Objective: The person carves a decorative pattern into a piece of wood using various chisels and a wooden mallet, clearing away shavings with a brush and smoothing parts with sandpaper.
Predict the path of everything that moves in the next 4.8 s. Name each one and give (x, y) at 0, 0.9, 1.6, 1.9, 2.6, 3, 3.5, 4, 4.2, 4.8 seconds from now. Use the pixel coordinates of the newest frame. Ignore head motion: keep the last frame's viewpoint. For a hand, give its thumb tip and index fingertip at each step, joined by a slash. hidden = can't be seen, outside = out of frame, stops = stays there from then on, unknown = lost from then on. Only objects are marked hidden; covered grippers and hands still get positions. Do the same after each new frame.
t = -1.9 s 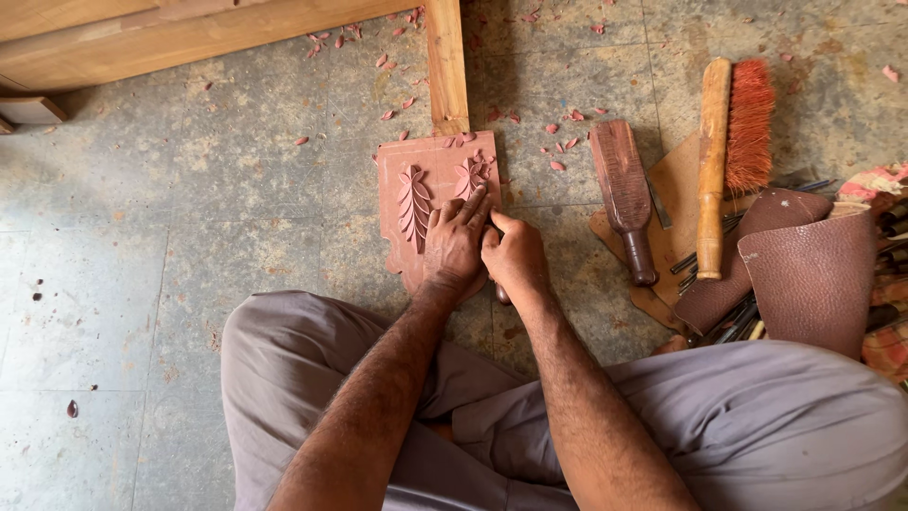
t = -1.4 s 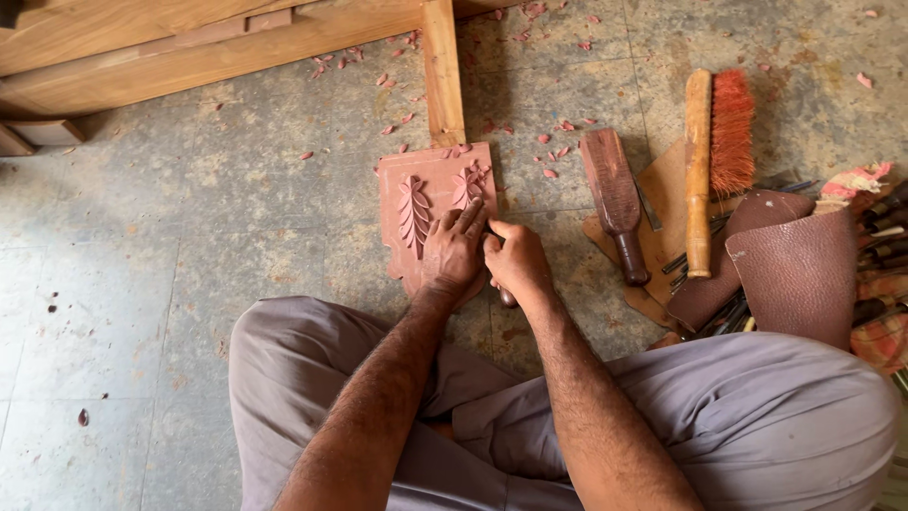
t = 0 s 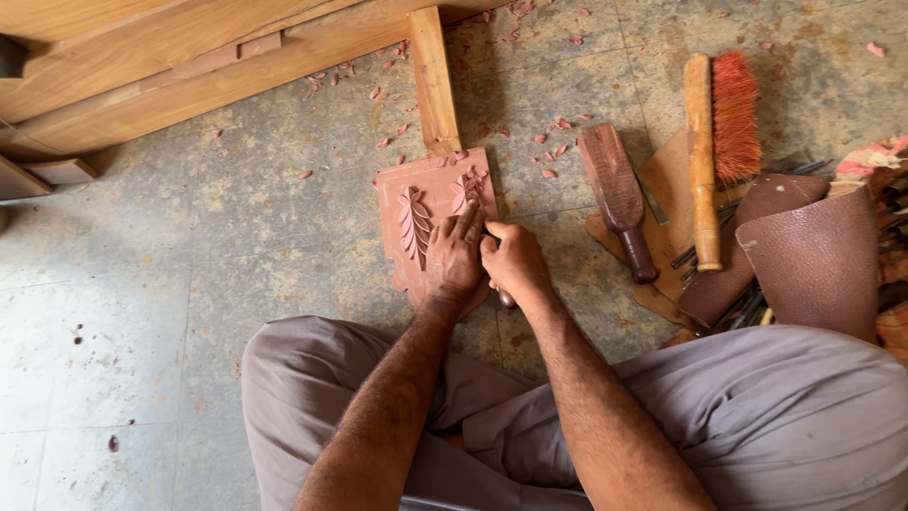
chisel with dark wooden handle: (494, 251) (514, 254) (506, 261) (499, 257) (504, 261) (506, 263) (498, 256) (504, 255) (501, 260) (496, 240)
left hand: (480, 238)/(479, 207) (491, 250)/(496, 223) (493, 249)/(491, 216) (487, 247)/(484, 215) (492, 244)/(490, 215) (494, 248)/(491, 218) (488, 248)/(485, 212) (485, 242)/(477, 212) (485, 242)/(478, 210) (477, 243)/(467, 203)
right hand: (487, 239)/(487, 222) (506, 237)/(512, 221) (498, 249)/(500, 233) (492, 245)/(491, 229) (498, 251)/(501, 232) (496, 250)/(501, 233) (495, 249)/(494, 233) (493, 237)/(502, 218) (491, 245)/(493, 228) (483, 229)/(487, 215)

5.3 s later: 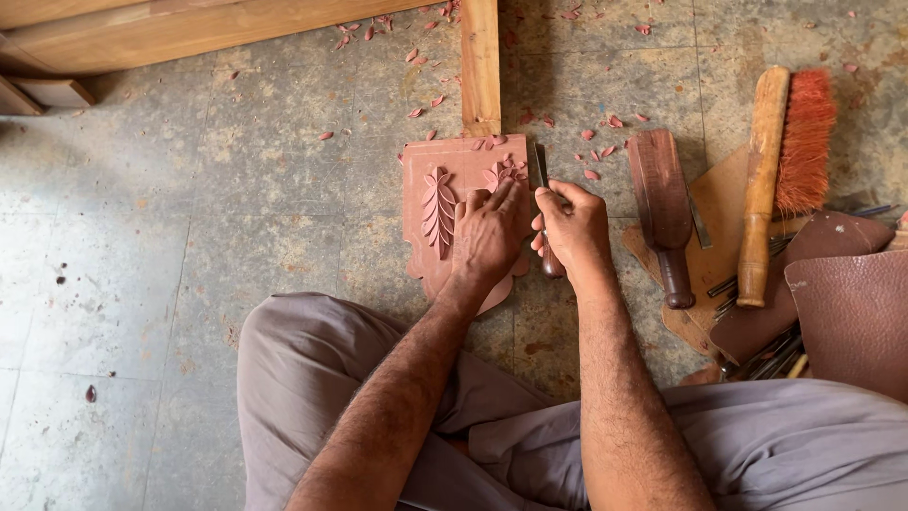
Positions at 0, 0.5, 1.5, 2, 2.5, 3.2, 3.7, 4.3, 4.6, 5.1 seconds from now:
chisel with dark wooden handle: (546, 210) (530, 228) (541, 242) (578, 241) (634, 318) (550, 341) (785, 236) (740, 253) (719, 261) (719, 261)
wooden hand brush with orange bristles: (773, 175) (773, 175) (773, 175) (773, 175) (773, 175) (773, 175) (773, 175) (773, 175) (792, 163) (616, 157)
left hand: (515, 211)/(517, 175) (471, 195)/(466, 174) (511, 205)/(506, 204) (515, 222)/(512, 194) (544, 219)/(543, 195) (523, 261)/(528, 268) (399, 208)/(389, 185) (421, 219)/(418, 202) (423, 222)/(421, 206) (406, 210)/(402, 195)
right hand: (537, 191)/(543, 183) (520, 214)/(524, 195) (530, 228)/(535, 206) (563, 225)/(573, 200) (616, 300)/(628, 275) (537, 328)/(533, 296) (765, 220)/(772, 220) (734, 243)/(755, 239) (742, 222)/(774, 213) (640, 221)/(648, 220)

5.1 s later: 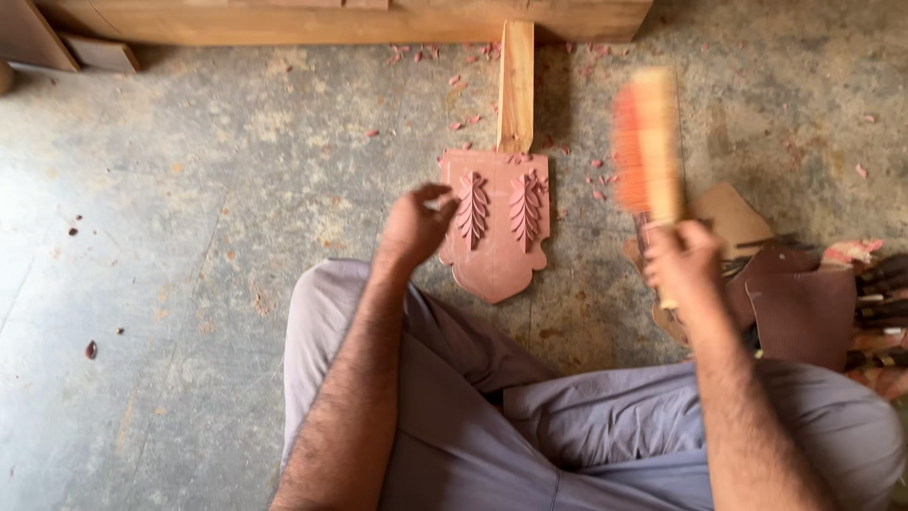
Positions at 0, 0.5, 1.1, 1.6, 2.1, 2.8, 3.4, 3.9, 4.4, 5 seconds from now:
wooden hand brush with orange bristles: (654, 170) (646, 191) (573, 206) (480, 251) (555, 207) (609, 199) (455, 272) (597, 191) (485, 173) (682, 117)
left hand: (456, 203)/(447, 193) (423, 183)/(420, 181) (418, 182)/(415, 180) (420, 180)/(418, 177) (425, 189)/(422, 186) (436, 191)/(432, 187) (405, 186)/(406, 182) (415, 176)/(418, 179) (387, 178)/(393, 177) (431, 184)/(434, 182)
right hand: (649, 231)/(652, 233) (638, 251)/(650, 249) (583, 268)/(595, 264) (521, 297)/(519, 290) (583, 274)/(590, 257) (615, 266)/(622, 265) (486, 308)/(481, 296) (590, 262)/(601, 261) (492, 237)/(498, 241) (683, 198)/(692, 193)

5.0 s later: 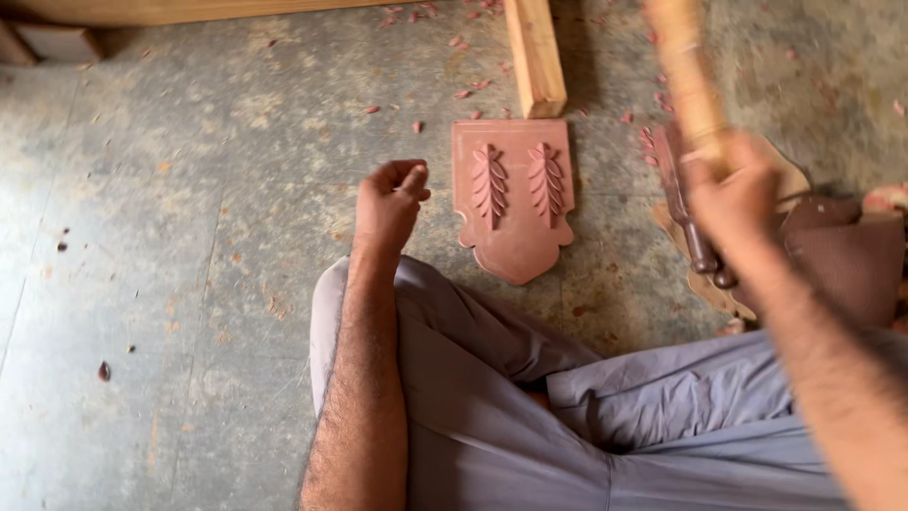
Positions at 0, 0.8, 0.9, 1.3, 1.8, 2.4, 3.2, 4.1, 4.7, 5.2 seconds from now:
pink carved wooden panel: (512, 196) (512, 196) (512, 196) (500, 193) (501, 195) (513, 197) (530, 211) (545, 247) (535, 231) (505, 196)
wooden hand brush with orange bristles: (688, 71) (727, 137) stops
left hand: (420, 168)/(422, 165) (467, 209)/(441, 190) (462, 208)/(439, 191) (467, 207)/(444, 193) (469, 204)/(449, 187) (484, 213)/(466, 198) (466, 220)/(451, 209) (477, 257)/(464, 208) (460, 258)/(448, 224) (471, 264)/(463, 231)
right hand: (692, 161)/(701, 155) (669, 121)/(673, 108) (595, 121)/(603, 97) (509, 114)/(526, 77) (518, 112)/(527, 83) (553, 242)/(576, 210) (577, 242)/(620, 213) (585, 242)/(629, 219) (569, 244)/(606, 222) (543, 242)/(565, 216)

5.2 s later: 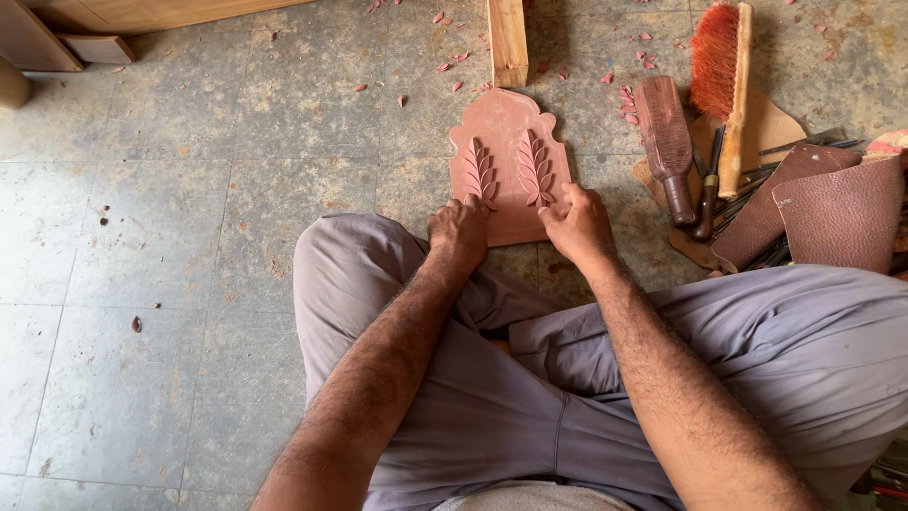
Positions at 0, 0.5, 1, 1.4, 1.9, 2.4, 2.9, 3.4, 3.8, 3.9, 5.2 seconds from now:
chisel with dark wooden handle: (711, 183) (711, 183) (711, 183) (711, 183) (712, 183) (711, 184) (710, 192) (719, 201) (723, 151) (712, 170) (546, 229)
left hand: (474, 236)/(466, 204) (475, 237)/(469, 204) (480, 233)/(473, 196) (488, 193)/(467, 164) (255, 232)/(246, 208) (189, 262)/(173, 233) (221, 270)/(196, 241) (340, 221)/(316, 186) (563, 306)/(547, 283) (583, 302)/(576, 298) (528, 252)/(524, 251)
right hand: (543, 212)/(567, 186) (549, 219)/(581, 188) (576, 192)/(602, 174) (732, 155)/(746, 145) (708, 194)/(727, 179) (707, 205)/(722, 198) (704, 209)/(721, 202) (701, 181)/(708, 185) (706, 154)/(710, 161) (695, 127)/(690, 144) (555, 213)/(560, 204)

